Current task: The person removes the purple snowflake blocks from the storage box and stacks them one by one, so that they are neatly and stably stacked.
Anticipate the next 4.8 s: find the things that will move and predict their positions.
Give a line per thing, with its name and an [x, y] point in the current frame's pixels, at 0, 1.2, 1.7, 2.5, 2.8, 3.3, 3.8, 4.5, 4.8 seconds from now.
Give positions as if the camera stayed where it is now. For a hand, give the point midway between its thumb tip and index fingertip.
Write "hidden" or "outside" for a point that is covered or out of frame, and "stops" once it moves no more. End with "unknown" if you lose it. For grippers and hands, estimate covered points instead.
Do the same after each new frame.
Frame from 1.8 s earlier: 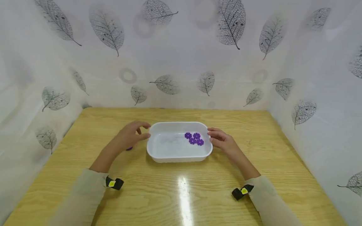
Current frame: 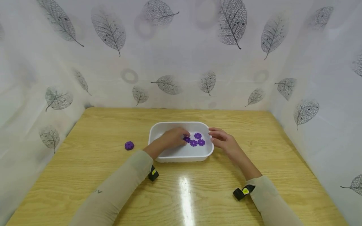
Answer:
purple snowflake block: [187, 139] [187, 140] [188, 140] [188, 134] [185, 133] [171, 133] [149, 134] [129, 138] [128, 141]
left hand: [188, 140] [188, 142] [187, 141] [189, 135] [186, 135] [172, 134] [150, 135] [129, 138] [128, 141]

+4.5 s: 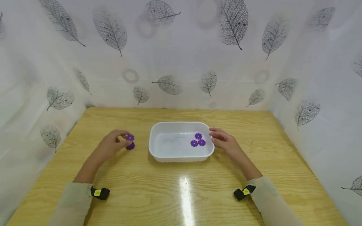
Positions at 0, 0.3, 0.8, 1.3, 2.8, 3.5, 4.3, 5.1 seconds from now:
left hand: [130, 137] [129, 141] [129, 144] [129, 144] [129, 145] [140, 135] [188, 137] [195, 144]

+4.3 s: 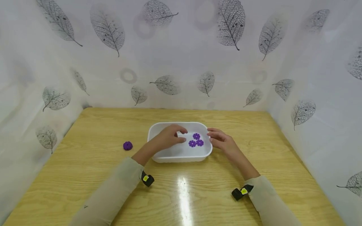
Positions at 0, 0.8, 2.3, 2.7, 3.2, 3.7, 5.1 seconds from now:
purple snowflake block: [192, 144] [192, 143] [192, 145] [193, 144] [192, 138] [184, 138] [126, 139]
left hand: [186, 137] [193, 145] [192, 147] [193, 146] [192, 139] [184, 139] [126, 139]

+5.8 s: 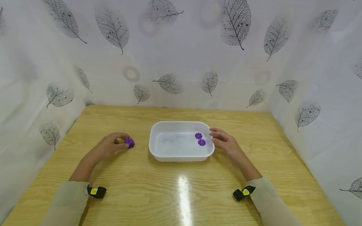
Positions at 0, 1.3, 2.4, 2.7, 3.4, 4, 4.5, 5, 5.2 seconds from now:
left hand: [129, 141] [129, 142] [130, 135] [143, 129] [178, 129] [199, 134] [200, 140] [201, 145] [200, 145]

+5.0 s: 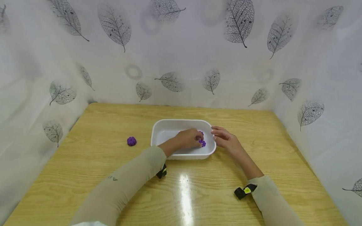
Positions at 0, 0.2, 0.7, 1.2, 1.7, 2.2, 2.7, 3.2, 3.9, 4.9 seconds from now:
purple snowflake block: [203, 143] [202, 143] [202, 143] [202, 143] [203, 137] [199, 137] [190, 133] [170, 129] [139, 128] [130, 137]
left hand: [203, 144] [203, 144] [203, 144] [202, 145] [203, 139] [200, 139] [190, 135] [171, 131] [140, 129] [130, 138]

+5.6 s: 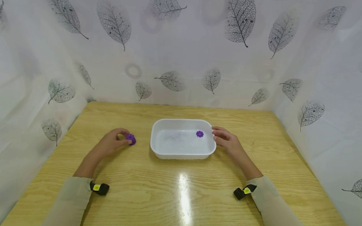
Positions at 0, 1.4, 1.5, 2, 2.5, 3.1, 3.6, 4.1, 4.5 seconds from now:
left hand: [130, 138] [130, 140] [130, 140] [131, 141] [131, 141] [133, 132] [161, 123] [189, 124] [198, 128]

